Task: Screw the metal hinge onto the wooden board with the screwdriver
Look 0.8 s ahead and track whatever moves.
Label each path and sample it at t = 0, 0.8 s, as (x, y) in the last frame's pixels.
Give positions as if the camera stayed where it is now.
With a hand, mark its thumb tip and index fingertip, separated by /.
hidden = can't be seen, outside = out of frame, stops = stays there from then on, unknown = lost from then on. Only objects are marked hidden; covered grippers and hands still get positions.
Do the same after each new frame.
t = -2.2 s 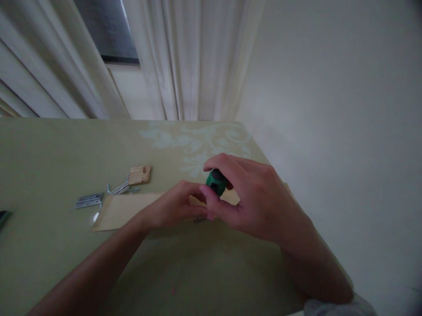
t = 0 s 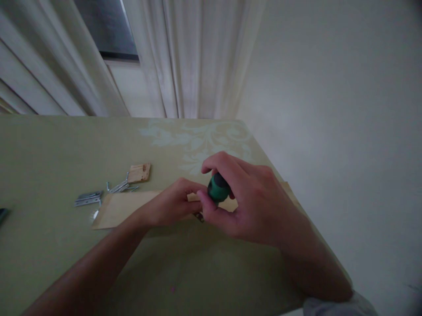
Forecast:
green-handled screwdriver: (218, 189) (227, 192)
right hand: (204, 193)/(204, 176) (201, 190)/(206, 166)

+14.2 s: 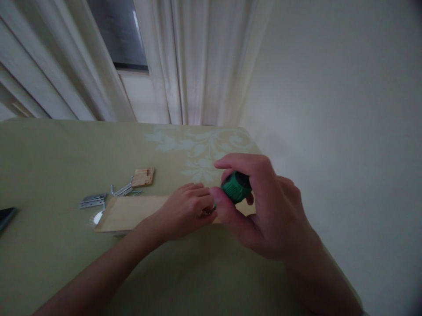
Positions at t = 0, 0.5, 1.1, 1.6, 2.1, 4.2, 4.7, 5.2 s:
green-handled screwdriver: (234, 189) (239, 184) (216, 168) (230, 185) (239, 183) (242, 190) (143, 163) (58, 196)
right hand: (219, 190)/(217, 166) (220, 186)/(237, 152) (221, 168)/(235, 153) (233, 184)/(246, 186) (241, 183)/(250, 183) (238, 191)/(247, 183) (244, 192)/(247, 179) (256, 179)/(255, 176)

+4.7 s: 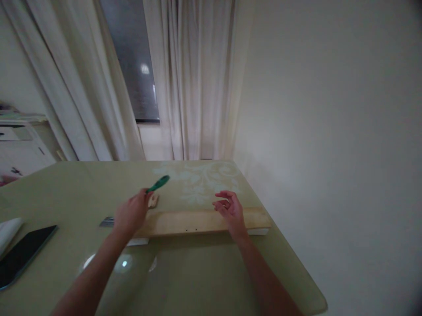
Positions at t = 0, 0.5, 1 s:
green-handled screwdriver: (153, 187) (90, 215) (84, 222)
left hand: (149, 195)/(148, 197) (90, 221)/(92, 219) (142, 222)/(149, 206)
right hand: (216, 202)/(221, 195) (228, 195)/(230, 194) (253, 238)/(244, 206)

